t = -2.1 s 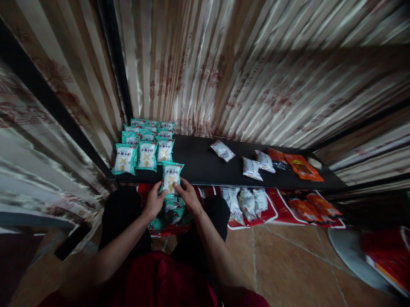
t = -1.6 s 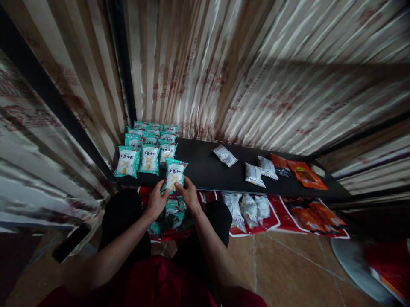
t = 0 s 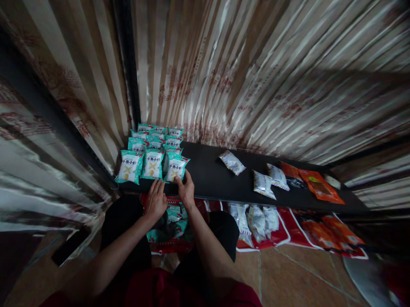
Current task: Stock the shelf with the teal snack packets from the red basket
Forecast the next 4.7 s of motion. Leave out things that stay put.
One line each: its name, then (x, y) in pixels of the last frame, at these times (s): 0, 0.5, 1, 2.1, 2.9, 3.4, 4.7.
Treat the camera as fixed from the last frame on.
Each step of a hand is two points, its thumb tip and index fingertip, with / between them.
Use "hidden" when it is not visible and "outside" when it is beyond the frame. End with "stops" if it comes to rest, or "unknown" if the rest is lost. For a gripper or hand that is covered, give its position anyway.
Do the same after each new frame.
left hand: (163, 194)/(166, 182) (160, 176)/(159, 164) (163, 168)/(160, 154) (158, 171)/(155, 158) (159, 175)/(158, 162) (161, 175)/(159, 162) (154, 202)/(158, 190)
right hand: (178, 177)/(183, 168) (178, 176)/(183, 169) (178, 177)/(183, 169) (174, 177)/(180, 169) (168, 168)/(184, 158) (167, 167)/(183, 159) (145, 183)/(137, 176)

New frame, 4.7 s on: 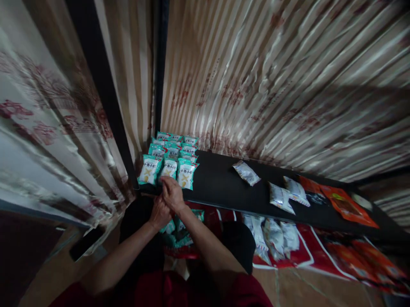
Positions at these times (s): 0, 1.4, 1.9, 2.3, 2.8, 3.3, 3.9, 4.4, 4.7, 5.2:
teal snack packet: hidden (182, 231) (184, 226) (187, 222) (196, 223) (209, 218) (215, 201) (218, 185) (217, 178) (212, 169)
left hand: (170, 206)/(174, 195) (184, 240)/(185, 228) (185, 226)/(185, 219) (189, 223)/(187, 219) (194, 216)/(192, 215) (209, 215)/(206, 211) (212, 207)/(208, 200) (211, 189)/(206, 183) (210, 181)/(206, 177) (208, 175)/(205, 170)
right hand: (165, 186)/(158, 179) (190, 225)/(190, 227) (192, 215)/(190, 221) (198, 211)/(194, 219) (201, 224)/(197, 216) (215, 218)/(211, 213) (226, 205)/(217, 205) (224, 192)/(219, 191) (221, 182)/(218, 182) (215, 175)/(216, 170)

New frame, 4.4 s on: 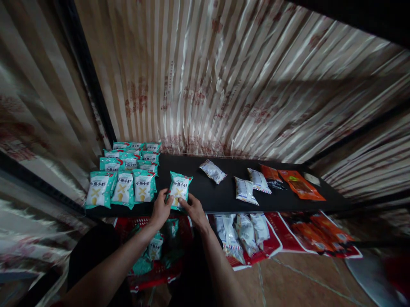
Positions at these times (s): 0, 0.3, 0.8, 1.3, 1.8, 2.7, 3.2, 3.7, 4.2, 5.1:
teal snack packet: (179, 190) (179, 182) (176, 173) (174, 166) (173, 161) (170, 155) (168, 154) stops
left hand: (172, 196)/(168, 190) (171, 187)/(168, 183) (169, 180)/(167, 175) (170, 175)/(167, 169) (171, 171)/(168, 166) (170, 165)/(168, 162) (169, 165)/(168, 162) (171, 170)/(172, 167) (168, 189)/(171, 186) (158, 244)/(164, 236)
right hand: (180, 198)/(179, 196) (180, 186)/(180, 186) (178, 179)/(180, 173) (175, 171)/(177, 168) (174, 165)/(175, 162) (172, 157)/(175, 153) (170, 159)/(172, 154) (175, 166)/(176, 161) (171, 187)/(170, 179) (161, 237)/(156, 229)

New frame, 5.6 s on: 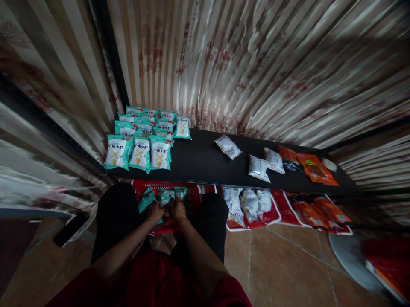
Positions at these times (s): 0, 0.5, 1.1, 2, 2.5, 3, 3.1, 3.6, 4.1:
teal snack packet: (166, 200) (165, 200) (168, 201) (169, 208) (173, 207) (178, 205) (178, 204) (184, 196) (185, 184)
left hand: (162, 209)/(163, 203) (165, 207)/(164, 202) (164, 205)/(162, 199) (166, 203)/(165, 202) (168, 200)/(168, 201) (173, 197)/(172, 199) (173, 196)/(173, 198) (178, 196)/(176, 189) (178, 189)/(175, 180)

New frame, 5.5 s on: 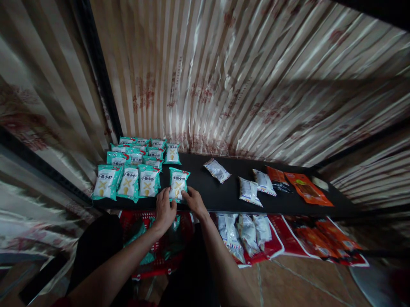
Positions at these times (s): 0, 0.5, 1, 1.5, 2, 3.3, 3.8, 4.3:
teal snack packet: (179, 185) (179, 179) (178, 172) (175, 164) stops
left hand: (172, 200)/(172, 188) (173, 195)/(172, 183) (174, 189)/(172, 176) (173, 183)/(171, 172) (172, 182)/(170, 171) (178, 190)/(180, 181) (164, 244)/(173, 236) unknown
right hand: (182, 191)/(180, 190) (182, 184)/(180, 184) (181, 177)/(179, 178) (178, 170)/(176, 169) (176, 168)/(175, 169) (195, 213)/(196, 188) unknown

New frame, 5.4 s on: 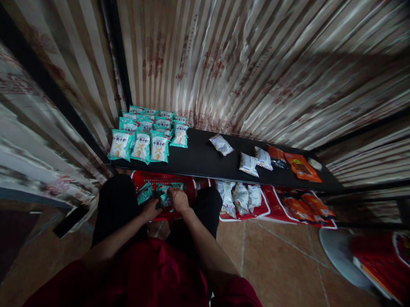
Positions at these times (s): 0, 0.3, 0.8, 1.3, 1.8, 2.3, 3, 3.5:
teal snack packet: (165, 197) (165, 197) (165, 195) (169, 191) (172, 184) (175, 183) (176, 183) (178, 178)
right hand: (172, 195)/(168, 194) (171, 192)/(169, 191) (174, 186)/(172, 185) (184, 183)/(184, 176) (183, 189)/(180, 184) (184, 188)/(179, 186) (185, 186)/(181, 185) (189, 178)/(184, 177)

